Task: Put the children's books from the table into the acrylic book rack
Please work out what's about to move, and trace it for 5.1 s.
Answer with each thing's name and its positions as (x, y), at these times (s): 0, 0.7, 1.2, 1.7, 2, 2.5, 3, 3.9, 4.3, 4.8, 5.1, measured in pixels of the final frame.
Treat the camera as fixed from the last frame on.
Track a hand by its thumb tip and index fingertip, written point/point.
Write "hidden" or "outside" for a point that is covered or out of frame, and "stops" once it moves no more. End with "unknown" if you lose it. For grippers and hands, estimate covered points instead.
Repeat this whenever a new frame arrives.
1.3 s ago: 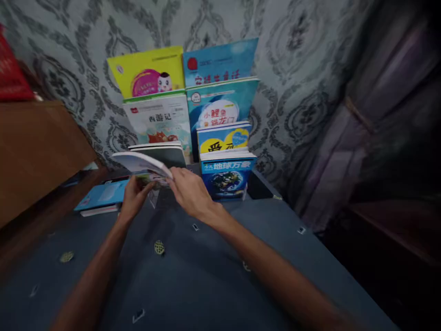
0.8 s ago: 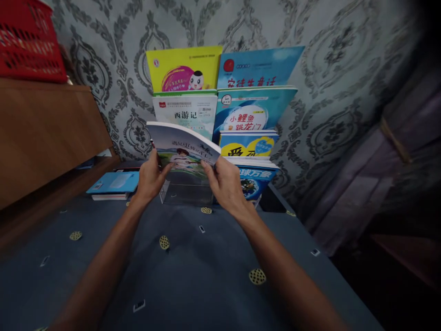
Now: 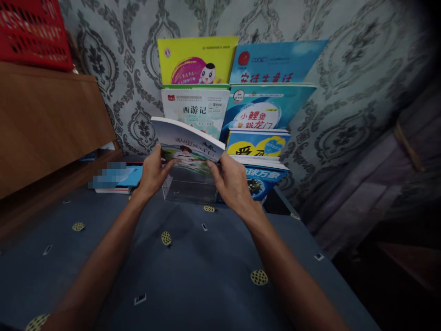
book with boy playing guitar on cover: (188, 154) (184, 150) (181, 147) (184, 144) (184, 143) (183, 143) (185, 145) (187, 153) (187, 158) stops
right hand: (208, 161)/(206, 163) (203, 157)/(202, 161) (198, 153)/(198, 156) (204, 154)/(197, 147) (205, 154)/(199, 146) (205, 155)/(199, 150) (205, 157)/(199, 151) (208, 161)/(205, 154) (209, 163)/(205, 162) (206, 160)/(207, 150) (207, 160)/(204, 157)

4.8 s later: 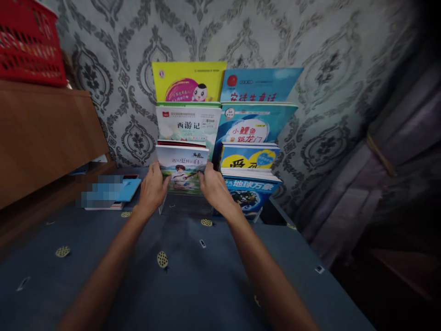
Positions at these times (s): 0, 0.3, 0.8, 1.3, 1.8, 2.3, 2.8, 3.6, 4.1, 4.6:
left hand: (168, 176)/(164, 164) (168, 175)/(165, 166) (166, 173)/(162, 168) (166, 173)/(165, 168) (165, 172)/(166, 168) (165, 172)/(166, 169) (165, 173)/(165, 167) (161, 173)/(164, 167) (161, 173)/(164, 166) (157, 169)/(157, 146)
right hand: (202, 173)/(202, 163) (202, 173)/(199, 170) (204, 179)/(198, 171) (205, 183)/(199, 172) (205, 183)/(200, 172) (205, 182)/(200, 172) (200, 177)/(200, 173) (199, 180)/(200, 177) (198, 181)/(199, 176) (196, 163)/(205, 145)

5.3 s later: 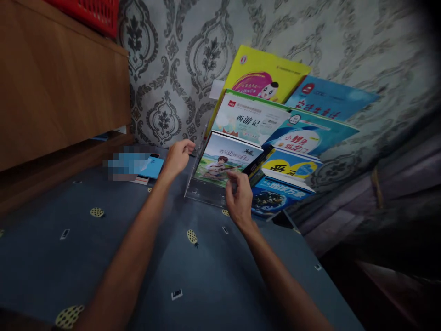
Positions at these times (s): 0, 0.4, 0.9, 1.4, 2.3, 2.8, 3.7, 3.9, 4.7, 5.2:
blue-backed book with girl on cover: (138, 165) (138, 165) (138, 165) (136, 165) (182, 246) (192, 251) (193, 253) (191, 252) (232, 267) (216, 267)
left hand: (186, 150)/(196, 148) (189, 154)/(200, 151) (175, 152)/(179, 150) (157, 178)/(153, 167) (221, 289)/(210, 257) (187, 234)/(183, 215) (201, 307)/(206, 256) (199, 292)/(200, 258) (225, 234)/(212, 238) (198, 233)/(196, 231)
right hand: (230, 181)/(225, 174) (232, 184)/(242, 170) (228, 190)/(240, 176) (204, 227)/(192, 221) (214, 237)/(204, 231) (211, 238)/(201, 234) (229, 257)/(219, 243) (228, 257)/(219, 242) (271, 263)/(253, 259) (241, 244)/(238, 251)

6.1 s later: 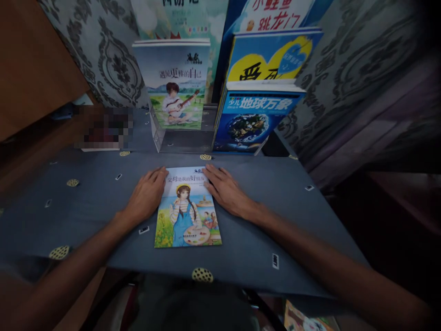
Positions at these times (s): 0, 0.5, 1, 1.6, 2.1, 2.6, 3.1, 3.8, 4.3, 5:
blue-backed book with girl on cover: (187, 205) (186, 204) (178, 189) (178, 188) (178, 188) (177, 188) (178, 189) (157, 188) stops
left hand: (163, 181)/(168, 174) (162, 182)/(168, 175) (161, 167)/(167, 164) (184, 183)/(203, 175) (192, 231)/(213, 229) (162, 167)/(171, 161) (173, 175)/(179, 171) (186, 182)/(181, 178) (188, 177)/(180, 181) (186, 176)/(180, 180)
right hand: (205, 184)/(199, 172) (209, 259)/(204, 212) (197, 226)/(193, 196) (200, 220)/(198, 194) (213, 194)/(202, 191) (159, 212)/(154, 199) (191, 161)/(188, 159) (201, 151)/(194, 160) (201, 153)/(194, 160) (205, 150)/(195, 155)

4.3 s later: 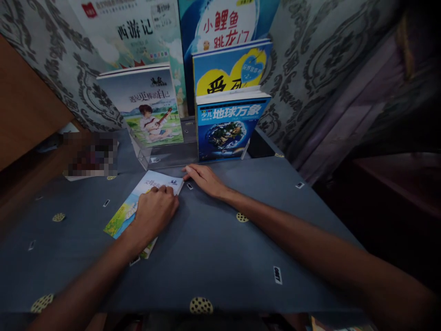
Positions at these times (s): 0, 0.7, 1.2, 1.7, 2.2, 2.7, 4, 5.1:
blue-backed book with girl on cover: (145, 208) (145, 209) (146, 208) (144, 204) (142, 204) (138, 206) (144, 199) (148, 190)
left hand: (175, 194)/(168, 198) (173, 193)/(169, 197) (151, 208)/(155, 199) (148, 207)/(150, 191) (154, 240)/(158, 217) (141, 230)/(149, 227) unknown
right hand: (184, 167)/(180, 175) (186, 165)/(179, 170) (177, 187)/(176, 190) (171, 179)/(166, 179) (172, 182)/(165, 179) (153, 249)/(142, 245) (163, 207)/(164, 188) (174, 201)/(165, 188)

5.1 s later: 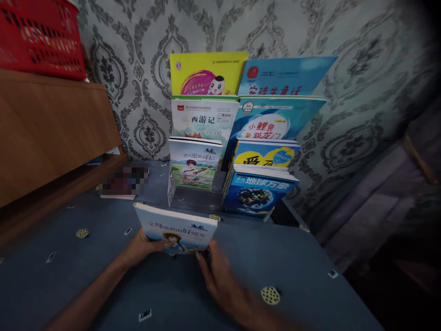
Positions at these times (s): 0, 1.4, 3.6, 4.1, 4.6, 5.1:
blue-backed book with girl on cover: (176, 234) (179, 233) (193, 150) (193, 151) (195, 157) (195, 158)
left hand: (171, 244)/(173, 233) (173, 239)/(175, 229) (176, 150)/(173, 143) (176, 151)/(172, 148) (177, 156)/(172, 157) (177, 159)/(174, 160)
right hand: (199, 253)/(193, 236) (200, 250)/(193, 240) (211, 164)/(207, 159) (212, 165)/(208, 159) (213, 169)/(209, 163) (214, 170)/(211, 159)

